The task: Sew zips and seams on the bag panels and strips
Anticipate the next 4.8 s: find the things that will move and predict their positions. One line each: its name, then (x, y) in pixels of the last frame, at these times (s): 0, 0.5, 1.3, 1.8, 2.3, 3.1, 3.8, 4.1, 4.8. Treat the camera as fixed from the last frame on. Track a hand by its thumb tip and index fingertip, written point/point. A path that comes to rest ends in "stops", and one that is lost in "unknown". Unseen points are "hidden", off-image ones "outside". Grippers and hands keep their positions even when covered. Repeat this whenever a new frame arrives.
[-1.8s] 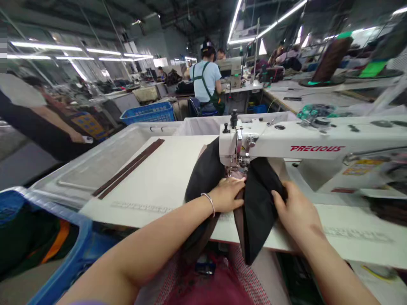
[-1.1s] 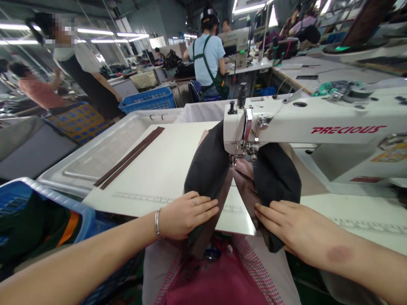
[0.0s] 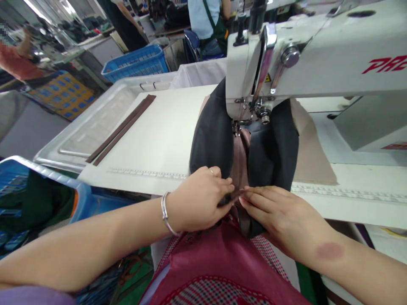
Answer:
black and brown bag panel with beige lining: (242, 157) (243, 164) (241, 152) (239, 142) (236, 139) stops
right hand: (261, 215)/(241, 203) (259, 211)/(236, 194) (258, 198)/(236, 177) (251, 183)/(237, 159) (253, 167)/(256, 174) (255, 198)/(245, 192) (253, 201)/(243, 193) (255, 203)/(243, 193) (252, 198)/(239, 188)

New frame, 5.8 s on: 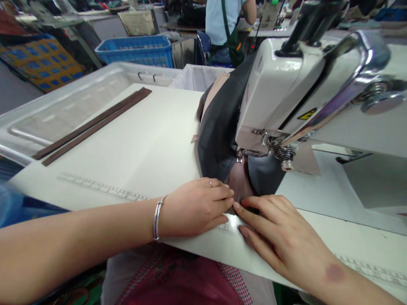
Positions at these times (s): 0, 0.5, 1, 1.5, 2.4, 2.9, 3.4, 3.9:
black and brown bag panel with beige lining: (228, 148) (224, 126) (228, 120) (228, 117) (228, 107) (240, 72) (211, 101) (194, 117)
left hand: (232, 219)/(237, 203) (234, 188)/(235, 181) (236, 176)/(233, 174) (231, 184)/(236, 181) (232, 168)/(237, 167) (234, 131)/(236, 132) unknown
right hand: (248, 229)/(237, 211) (246, 201)/(238, 184) (250, 194)/(242, 182) (251, 197)/(242, 182) (246, 184)/(242, 167) (247, 181)/(242, 167) stops

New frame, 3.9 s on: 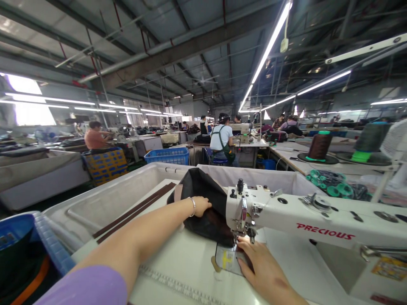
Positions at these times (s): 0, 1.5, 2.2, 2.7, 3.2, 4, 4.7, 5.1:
black and brown bag panel with beige lining: (205, 205) outside (192, 277) (191, 291) (191, 291) (191, 275) (192, 276) (191, 280)
short dark brown strip: hidden hidden hidden outside (223, 301) hidden hidden hidden
left hand: (206, 216)/(209, 208) (220, 261)/(225, 236) (216, 256)/(224, 235) (256, 290)/(265, 300) (231, 262)/(230, 262) (228, 244)/(233, 245) (232, 244)/(235, 246) (231, 243)/(235, 246)
right hand: (244, 260)/(238, 246) outside/(225, 302) outside outside outside (240, 276)/(230, 275) (243, 263)/(238, 255) (244, 260)/(239, 248)

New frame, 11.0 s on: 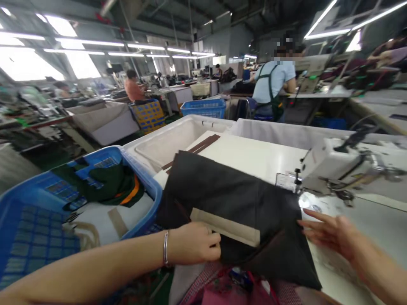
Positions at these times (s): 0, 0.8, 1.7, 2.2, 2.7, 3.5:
black and brown bag panel with beige lining: (235, 216) (249, 235) (251, 253) (303, 279) (278, 254) (296, 260)
left hand: (212, 251)/(215, 250) (240, 197)/(246, 192) (249, 215)/(260, 198) (303, 248)/(319, 226) (326, 232)/(326, 231) (278, 223)/(286, 208)
right hand: (337, 223)/(309, 214) (291, 232)/(287, 216) outside outside unknown

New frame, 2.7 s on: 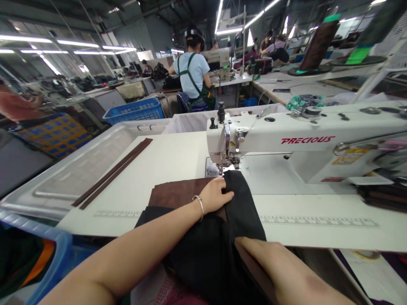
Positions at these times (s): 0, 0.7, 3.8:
black and brown bag panel with beige lining: (207, 233) (222, 229) (230, 216)
long brown strip: (118, 174) (118, 174) (127, 185)
left hand: (235, 195)/(237, 193) (206, 205)/(210, 188) (140, 177)/(134, 184)

